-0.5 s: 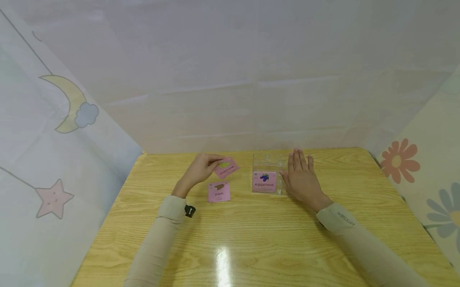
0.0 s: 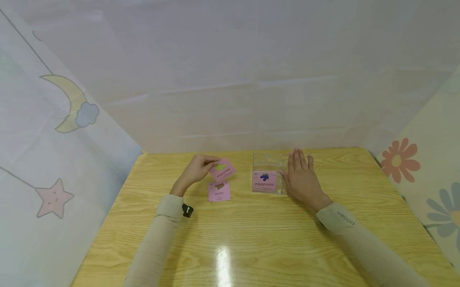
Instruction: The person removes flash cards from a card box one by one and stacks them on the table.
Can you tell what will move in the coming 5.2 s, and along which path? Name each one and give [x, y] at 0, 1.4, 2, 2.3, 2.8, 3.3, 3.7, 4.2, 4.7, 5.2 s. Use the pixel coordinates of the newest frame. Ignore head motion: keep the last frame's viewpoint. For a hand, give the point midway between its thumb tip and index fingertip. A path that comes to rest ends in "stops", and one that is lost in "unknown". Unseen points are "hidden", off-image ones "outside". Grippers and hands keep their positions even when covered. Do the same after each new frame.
pink marrow flash card: [222, 170] [219, 181] [220, 184] [220, 187] [220, 189] stops
left hand: [222, 162] [222, 173] [221, 176] [222, 177] [223, 179] [225, 180] [225, 180] [225, 178] [230, 173] [236, 170]

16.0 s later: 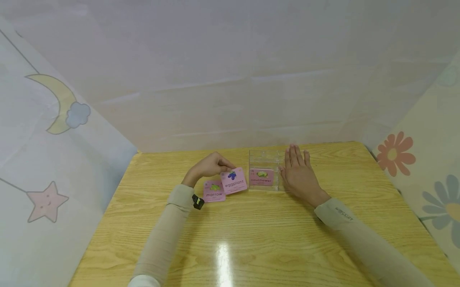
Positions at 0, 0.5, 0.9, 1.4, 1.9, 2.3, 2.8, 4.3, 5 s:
pink eggplant flash card: [234, 181] [226, 185] [223, 188] [221, 189] [215, 189] stops
left hand: [237, 170] [231, 173] [228, 177] [226, 178] [221, 178] [219, 180] [219, 180] [220, 178] [223, 174]

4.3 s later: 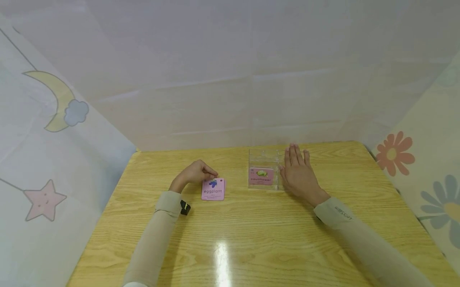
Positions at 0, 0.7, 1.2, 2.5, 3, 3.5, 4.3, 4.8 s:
left hand: [219, 177] [223, 173] [228, 169] [242, 161] [248, 160] [257, 162] [265, 166] [269, 169]

